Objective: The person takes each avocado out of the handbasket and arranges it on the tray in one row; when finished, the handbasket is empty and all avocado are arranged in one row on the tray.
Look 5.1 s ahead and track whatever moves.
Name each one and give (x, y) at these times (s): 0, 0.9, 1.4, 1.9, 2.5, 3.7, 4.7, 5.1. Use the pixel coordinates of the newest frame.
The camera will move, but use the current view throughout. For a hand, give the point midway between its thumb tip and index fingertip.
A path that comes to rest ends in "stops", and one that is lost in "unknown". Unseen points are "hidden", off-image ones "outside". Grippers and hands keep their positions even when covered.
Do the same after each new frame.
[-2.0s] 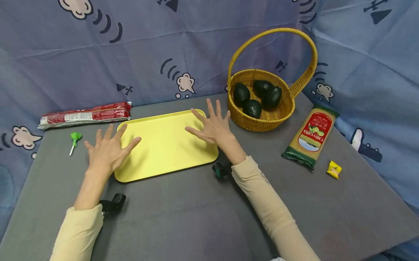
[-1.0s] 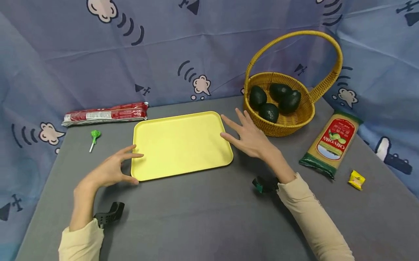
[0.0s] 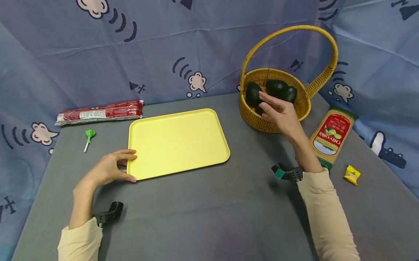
dark green avocado: (261, 109) (261, 109) (261, 109) (261, 109) (266, 107) (264, 108) (262, 104) (265, 100)
right hand: (268, 98) (281, 94) (273, 98) (274, 103) (282, 98) (271, 105) (269, 100) (273, 95)

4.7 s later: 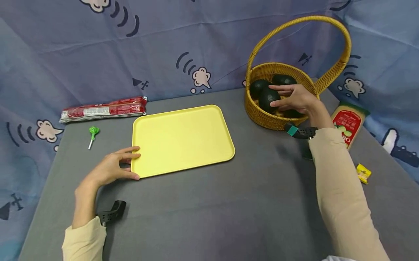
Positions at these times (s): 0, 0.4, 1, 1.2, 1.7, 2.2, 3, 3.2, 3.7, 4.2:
dark green avocado: (268, 100) (272, 96) (273, 90) (267, 91) (242, 99) (210, 111) (182, 118) (174, 120) (160, 121) (146, 124)
right hand: (276, 96) (280, 91) (283, 86) (278, 88) (253, 97) (221, 108) (192, 115) (185, 117) (169, 117) (155, 119)

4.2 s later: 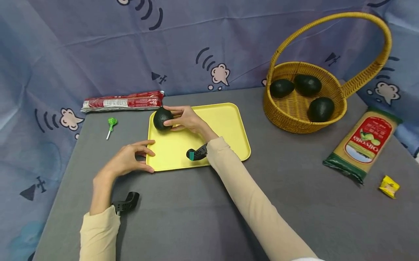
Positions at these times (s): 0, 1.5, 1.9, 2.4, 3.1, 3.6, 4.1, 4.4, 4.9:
right hand: (171, 115) (169, 113) (190, 110) (217, 112) (273, 99) (310, 91) (307, 84) (305, 83) (294, 83)

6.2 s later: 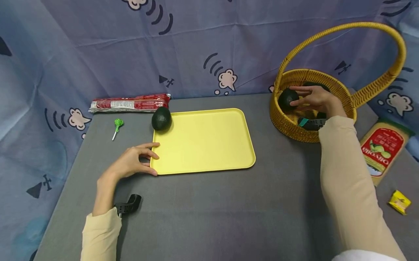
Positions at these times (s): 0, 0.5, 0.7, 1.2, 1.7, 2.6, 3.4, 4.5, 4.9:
dark green avocado: (288, 100) (289, 100) (290, 100) (297, 95) (299, 98) (303, 99) (259, 117) (220, 116) (205, 117)
right hand: (296, 96) (297, 95) (298, 94) (306, 91) (309, 97) (314, 95) (269, 115) (231, 114) (216, 115)

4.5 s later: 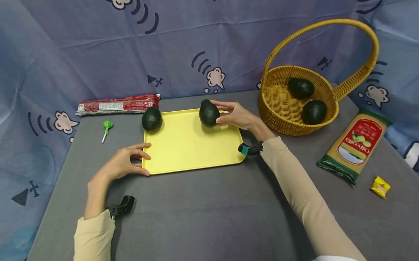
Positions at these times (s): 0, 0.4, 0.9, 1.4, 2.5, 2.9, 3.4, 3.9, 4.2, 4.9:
dark green avocado: (209, 114) (195, 115) (177, 115) (171, 114) stops
right hand: (221, 111) (206, 113) (187, 111) (182, 111) (195, 107) (229, 109) (292, 92) (315, 78) (315, 79) (302, 81)

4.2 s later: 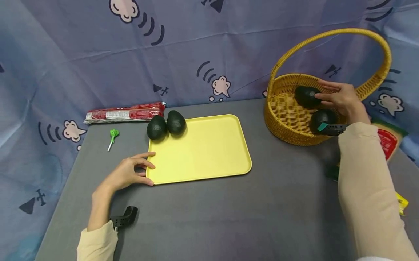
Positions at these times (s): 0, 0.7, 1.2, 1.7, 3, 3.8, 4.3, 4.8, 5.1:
dark green avocado: (308, 96) (300, 100) (286, 102) (281, 105) (282, 100) (284, 100) (285, 103) (267, 113) (244, 123)
right hand: (323, 87) (309, 89) (291, 94) (289, 97) (293, 94) (297, 95) (296, 99) (279, 109) (256, 118)

